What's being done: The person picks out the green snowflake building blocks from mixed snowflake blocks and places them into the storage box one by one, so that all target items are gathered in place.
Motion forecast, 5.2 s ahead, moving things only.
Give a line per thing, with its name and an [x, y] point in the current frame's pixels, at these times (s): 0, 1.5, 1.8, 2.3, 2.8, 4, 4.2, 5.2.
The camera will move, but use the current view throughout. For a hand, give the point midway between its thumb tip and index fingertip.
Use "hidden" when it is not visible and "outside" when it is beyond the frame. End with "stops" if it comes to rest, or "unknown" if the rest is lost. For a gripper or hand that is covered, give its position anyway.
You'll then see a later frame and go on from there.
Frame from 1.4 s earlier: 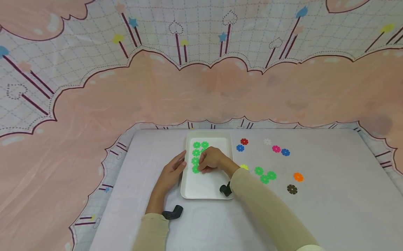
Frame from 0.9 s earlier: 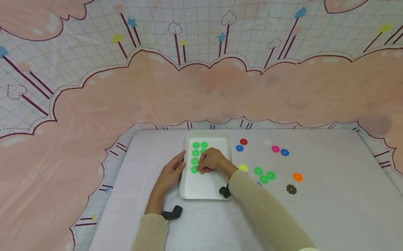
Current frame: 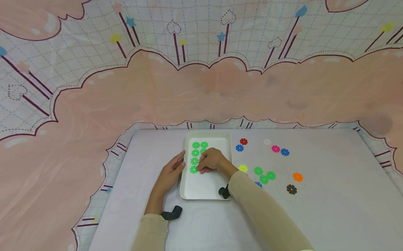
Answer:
green snowflake block: [271, 175] [271, 175] [271, 175] [271, 175] [271, 175] [272, 175] [272, 175] [262, 168]
right hand: [194, 167] [210, 155] [227, 157] [250, 167] [260, 175] [267, 175] [266, 175] [258, 167]

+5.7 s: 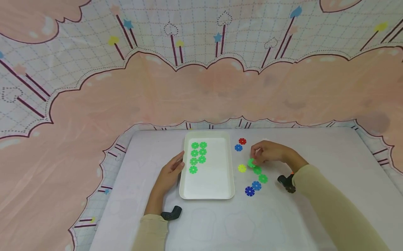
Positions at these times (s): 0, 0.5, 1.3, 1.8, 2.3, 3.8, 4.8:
green snowflake block: [252, 163] [238, 159] [213, 159] [204, 164] [202, 167] stops
right hand: [248, 162] [235, 158] [210, 158] [201, 162] [199, 164] stops

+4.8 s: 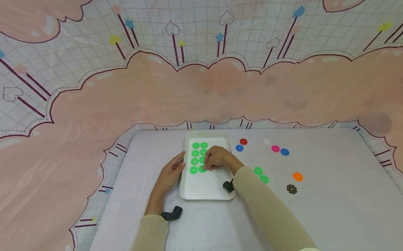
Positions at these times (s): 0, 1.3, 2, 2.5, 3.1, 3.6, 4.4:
green snowflake block: [258, 171] [258, 171] [258, 171] [258, 171] [259, 171] [255, 168] [237, 167]
right hand: [201, 166] [228, 157] [249, 166] [252, 171] [253, 170] [249, 167] [233, 166]

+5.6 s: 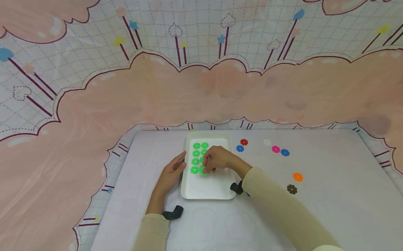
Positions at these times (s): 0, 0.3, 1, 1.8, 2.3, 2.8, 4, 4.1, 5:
green snowflake block: [203, 172] [198, 174] [194, 178] stops
right hand: [200, 170] [196, 173] [192, 176] [193, 177] [195, 174] [201, 167] [248, 168] [250, 170] [259, 180]

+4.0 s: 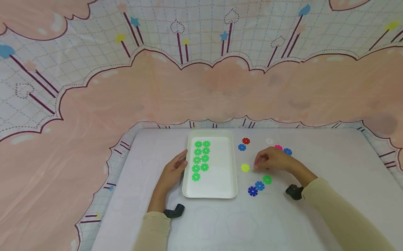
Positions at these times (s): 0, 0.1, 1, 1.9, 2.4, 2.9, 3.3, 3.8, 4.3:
green snowflake block: [267, 180] [267, 180] [267, 179] [254, 174] [237, 167] [223, 167] [215, 168] [205, 170] [204, 175]
right hand: [250, 167] [252, 169] [261, 179] [247, 173] [230, 166] [217, 166] [209, 166] [201, 168] [200, 172]

